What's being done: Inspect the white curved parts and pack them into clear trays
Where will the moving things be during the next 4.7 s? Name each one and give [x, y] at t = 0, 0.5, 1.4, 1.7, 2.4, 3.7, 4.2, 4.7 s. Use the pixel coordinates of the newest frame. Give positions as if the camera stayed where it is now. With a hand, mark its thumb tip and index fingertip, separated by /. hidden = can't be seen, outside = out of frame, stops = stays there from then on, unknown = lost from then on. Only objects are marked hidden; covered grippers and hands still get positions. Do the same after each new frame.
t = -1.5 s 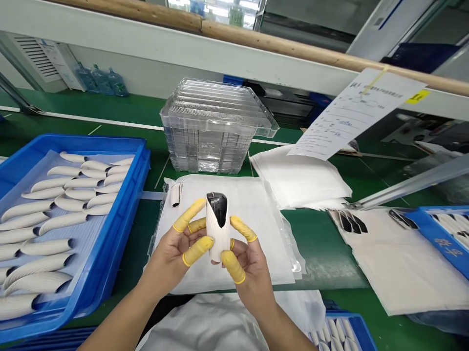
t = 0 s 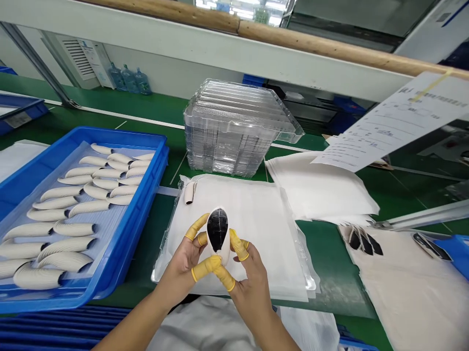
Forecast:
pair of white curved shells: [218, 235] [202, 256] [185, 205] [181, 214] [180, 210] [182, 219] stops
pair of white curved shells: [128, 185] [128, 185] [128, 185] [128, 185] [128, 185] hidden hidden outside
left hand: [218, 257]/[207, 212] [186, 226]/[191, 217] [185, 192]/[185, 196] [191, 203]/[186, 199] [183, 204]/[183, 204] unknown
right hand: [217, 264]/[226, 232] [220, 264]/[197, 270] [169, 270]/[172, 250] [153, 304]/[158, 266] [151, 303]/[158, 268] [174, 323]/[174, 289] [187, 323]/[187, 294] [231, 297]/[232, 289]

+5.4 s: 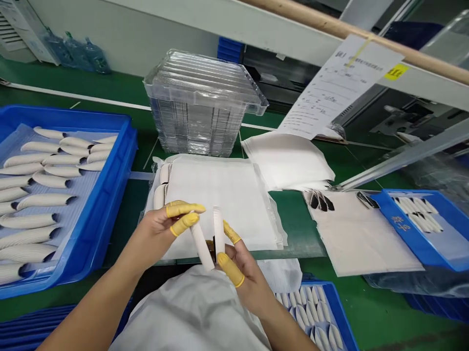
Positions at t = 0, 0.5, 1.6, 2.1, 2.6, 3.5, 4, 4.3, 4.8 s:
pair of white curved shells: [210, 239] [196, 216] [206, 225] [200, 226] [209, 205] [211, 202] [199, 200] [188, 206] [147, 224]
left hand: [199, 213]/[200, 208] [200, 191]/[199, 189] [209, 187]/[204, 193] [185, 183]/[187, 188] [198, 199]/[191, 173] [202, 203]/[206, 184] [195, 209]/[200, 184] [187, 225]/[177, 191] [131, 209]/[140, 210]
right hand: [221, 252]/[217, 219] [204, 240]/[211, 203] [203, 262]/[214, 206] [219, 234]/[185, 253] [220, 231]/[215, 208] [211, 231]/[220, 202] [196, 245]/[208, 205] [190, 239]/[195, 210] [174, 227]/[150, 258]

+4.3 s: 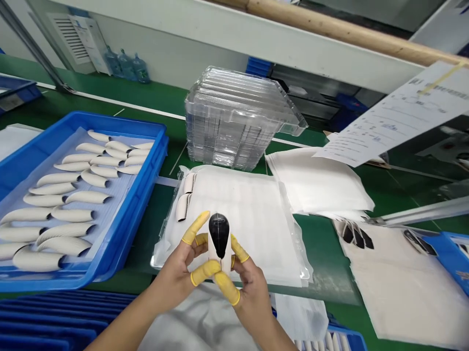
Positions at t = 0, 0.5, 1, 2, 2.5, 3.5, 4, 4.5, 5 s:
pair of white curved shells: [219, 242] [177, 254] [178, 232] [172, 234] stops
pair of white curved shells: [133, 165] [133, 165] [133, 165] [133, 165] [133, 165] hidden hidden [127, 154] [198, 231]
left hand: [211, 256]/[203, 212] [158, 228]/[164, 226] [175, 214]/[180, 215] [171, 224]/[174, 222] [190, 250]/[200, 253] unknown
right hand: [215, 276]/[220, 238] [197, 253]/[168, 283] [154, 293]/[159, 266] [182, 254]/[185, 258] [198, 194]/[197, 186] [218, 225]/[214, 212] [241, 251]/[239, 238] [233, 244]/[230, 224] [207, 247]/[215, 210]

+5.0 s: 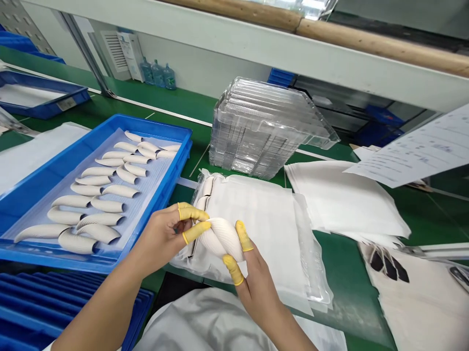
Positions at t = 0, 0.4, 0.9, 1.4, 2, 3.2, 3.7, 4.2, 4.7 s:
pair of white curved shells: [222, 239] [230, 246] [224, 250] [227, 258] [230, 257] [243, 247] [242, 251] [247, 268] [234, 267]
left hand: [205, 224]/[207, 220] [215, 224]/[215, 220] [224, 227]/[224, 222] [233, 220]/[225, 226] [227, 222]/[226, 219] [238, 249]/[227, 206] [227, 248]/[241, 239] [231, 272]/[239, 222] [221, 233]/[225, 220]
right hand: [230, 256]/[242, 220] [243, 255]/[231, 234] [223, 265]/[220, 238] [226, 291]/[237, 235] [251, 290]/[227, 252] [238, 281]/[252, 238] [240, 284]/[247, 267] [244, 317]/[261, 263] [250, 282]/[221, 256]

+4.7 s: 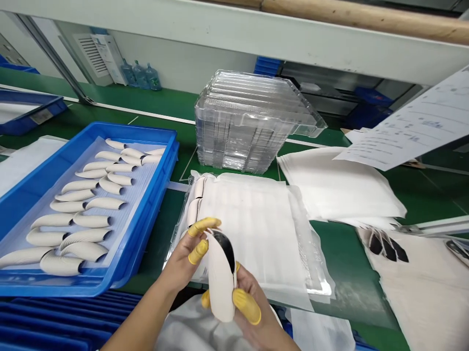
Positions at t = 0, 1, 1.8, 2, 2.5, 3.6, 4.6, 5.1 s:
pair of white curved shells: [221, 275] [211, 193] [212, 190] stops
pair of white curved shells: [154, 156] [154, 156] [154, 156] [154, 156] [154, 156] [154, 156] [150, 150] [148, 147]
left hand: [207, 239]/[212, 223] [221, 179]/[216, 177] unknown
right hand: [237, 291]/[210, 263] [207, 272]/[201, 259] [202, 275]/[196, 266] [202, 275]/[195, 267] [202, 275]/[196, 267] [201, 277]/[196, 267] [196, 270]/[193, 250] [197, 274]/[195, 254]

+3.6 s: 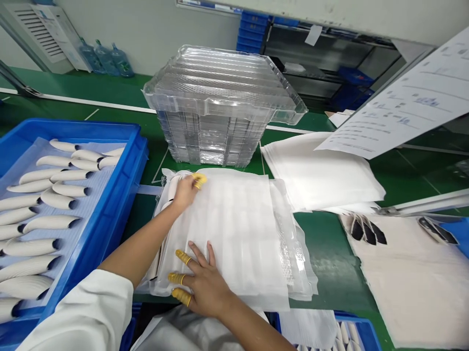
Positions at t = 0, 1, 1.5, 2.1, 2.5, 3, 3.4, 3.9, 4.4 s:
pair of white curved shells: [111, 157] [107, 148] [106, 144] [126, 142] [186, 249] [211, 272] [203, 287] [203, 286] [213, 278]
right hand: [173, 293]/[169, 280] [169, 284]/[166, 261] [171, 287]/[170, 264] [193, 241]/[188, 222] [191, 278]/[187, 262] [228, 286]/[216, 294] [206, 302]/[200, 278] [195, 336]/[211, 258] outside/[214, 259]

